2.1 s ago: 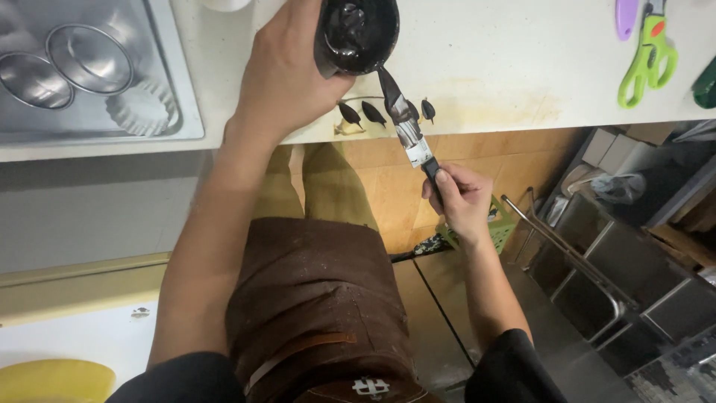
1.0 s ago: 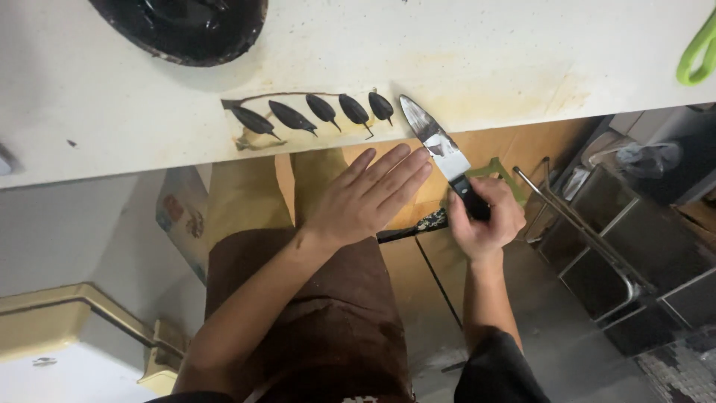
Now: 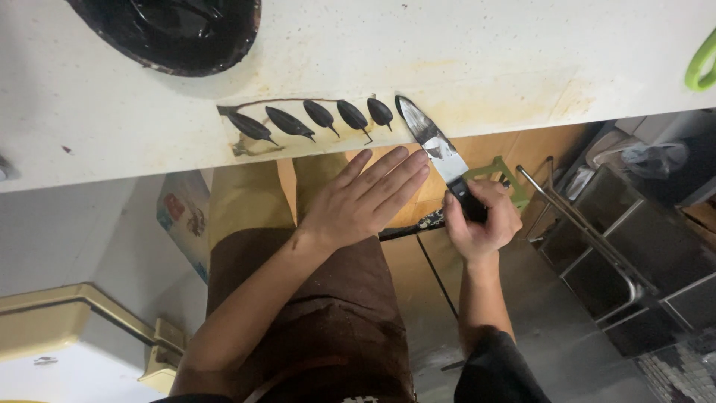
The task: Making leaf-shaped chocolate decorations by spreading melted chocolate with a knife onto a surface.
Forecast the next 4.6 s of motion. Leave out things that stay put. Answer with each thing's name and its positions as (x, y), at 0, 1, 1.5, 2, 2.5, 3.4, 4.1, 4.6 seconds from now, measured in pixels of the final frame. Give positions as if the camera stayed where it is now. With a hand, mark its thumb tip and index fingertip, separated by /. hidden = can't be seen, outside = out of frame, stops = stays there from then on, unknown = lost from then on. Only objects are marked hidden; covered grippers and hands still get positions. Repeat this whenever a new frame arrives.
cup of melted chocolate: (168, 25) (168, 25) (168, 25) outside outside (244, 31) (234, 28) (227, 0)
black-handled knife: (443, 156) (453, 182) (466, 168) (393, 87) (455, 143) (431, 137) (404, 146) (391, 134)
left hand: (402, 183)/(432, 164) (415, 207)/(444, 189) (225, 121)/(162, 68) (294, 9)/outside (320, 35)/outside unknown
right hand: (447, 191)/(470, 184) (453, 212)/(476, 207) (462, 218)/(472, 208) (414, 140)/(430, 129) (485, 230)/(478, 192) (480, 195)/(468, 161) (453, 209)/(440, 174) (432, 191)/(416, 198)

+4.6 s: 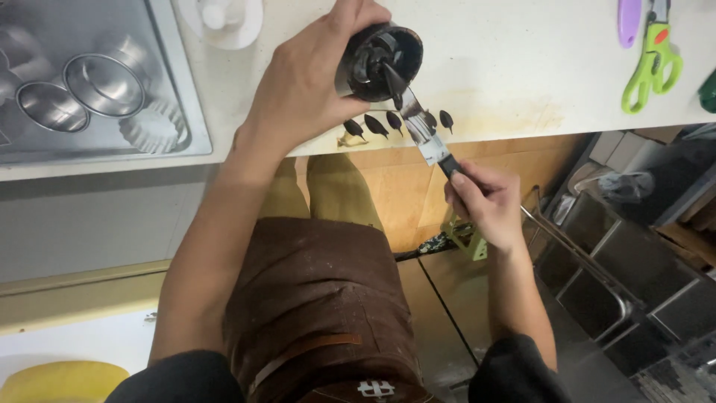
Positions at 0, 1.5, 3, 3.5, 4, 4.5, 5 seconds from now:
cup of melted chocolate: (381, 63) (384, 57) (389, 53) (401, 68) (382, 49) stops
black-handled knife: (427, 141) (437, 161) (458, 152) (420, 142) (423, 129) stops
left hand: (382, 93)/outside (381, 89)/(376, 12) (372, 74)/(374, 5) (387, 50)/(408, 31) (401, 92)/outside (367, 81)/(354, 3) (372, 77)/(356, 6)
right hand: (456, 178)/(445, 183) (473, 202)/(457, 191) (474, 210)/(472, 175) (454, 178)/(442, 162) (448, 171)/(436, 159) stops

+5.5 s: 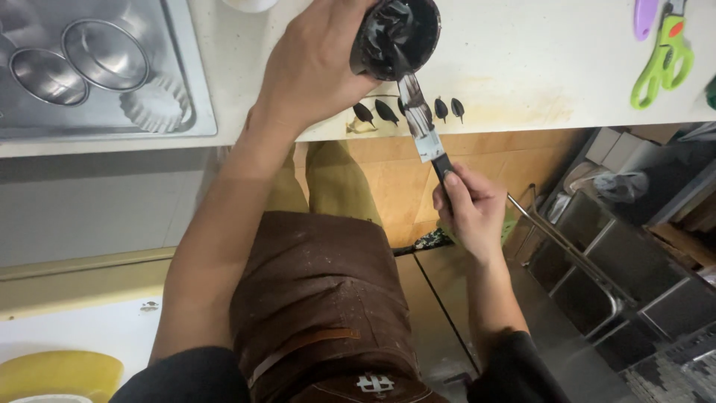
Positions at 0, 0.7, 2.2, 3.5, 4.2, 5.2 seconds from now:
cup of melted chocolate: (397, 38) (396, 37) (344, 46) stops
black-handled knife: (425, 137) (440, 162) (454, 177) (478, 161) (480, 172) (493, 185)
left hand: (393, 61)/outside (389, 63)/outside (311, 113)/(289, 59) (444, 173)/(473, 157) (451, 181)/(478, 164) (427, 186)/(455, 175)
right hand: (452, 177)/(438, 168) (467, 207)/(454, 195) (467, 215)/(465, 197) (482, 187)/(495, 175) (483, 194)/(497, 186) (492, 211)/(493, 200)

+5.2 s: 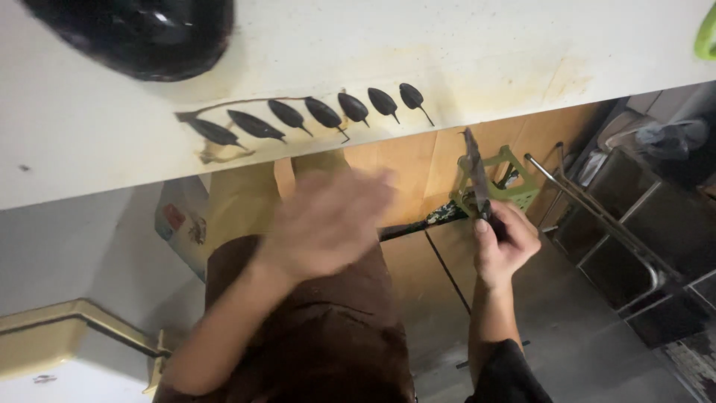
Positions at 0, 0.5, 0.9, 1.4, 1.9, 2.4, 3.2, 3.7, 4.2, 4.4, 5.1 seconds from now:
cup of melted chocolate: (134, 29) outside outside (219, 34) (204, 49) (182, 15) (161, 48) (159, 38) (172, 55) (217, 49) (156, 35)
black-handled knife: (480, 185) (372, 92) (463, 155) (376, 173) (381, 149) (384, 128) (375, 146) (371, 157) (350, 154) (358, 140) (358, 144)
left hand: (371, 209)/(401, 201) (297, 44)/outside outside (262, 18)/outside unknown
right hand: (477, 222)/(482, 204) (400, 153)/(421, 123) (468, 221)/(487, 186) (436, 239)/(423, 223) (425, 209)/(402, 193) (429, 184)/(424, 175) (431, 205)/(415, 167) (416, 217)/(402, 185) (405, 200)/(387, 177) (407, 189)/(383, 184) (407, 201)/(390, 175)

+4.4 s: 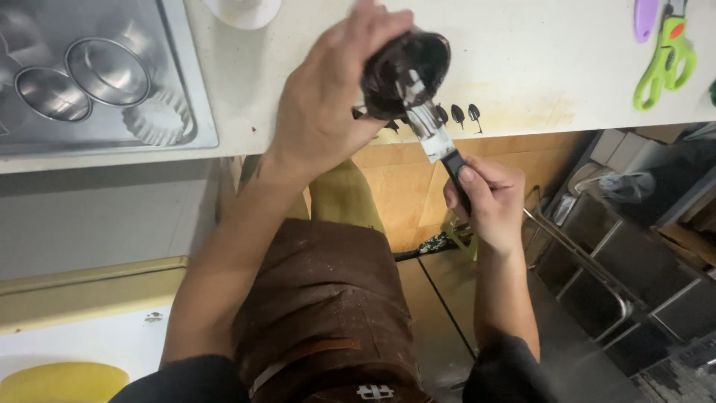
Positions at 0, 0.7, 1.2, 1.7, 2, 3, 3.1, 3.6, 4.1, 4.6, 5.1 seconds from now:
cup of melted chocolate: (405, 74) (398, 64) (390, 49) (389, 48) (386, 43) (390, 45) (391, 49) (392, 51) (388, 47) (379, 38) (366, 53)
black-handled knife: (434, 139) (429, 144) (440, 157) (427, 126) (424, 137) (444, 150) (447, 146) (427, 146) (438, 161) (435, 149) (513, 180)
left hand: (415, 87)/(378, 19) (404, 83)/(340, 2) (392, 68)/outside (394, 82)/outside (378, 75)/outside (385, 72)/outside (393, 74)/outside (382, 77)/outside (388, 70)/outside (378, 72)/outside (465, 199)/(489, 189)
right hand: (465, 170)/(448, 168) (460, 182)/(448, 165) (472, 196)/(459, 179) (450, 165)/(437, 160) (451, 176)/(439, 168) (476, 192)/(464, 181) (474, 189)/(461, 187) (457, 184)/(444, 195) (468, 202)/(454, 193) (457, 191)/(448, 175) (507, 202)/(523, 187)

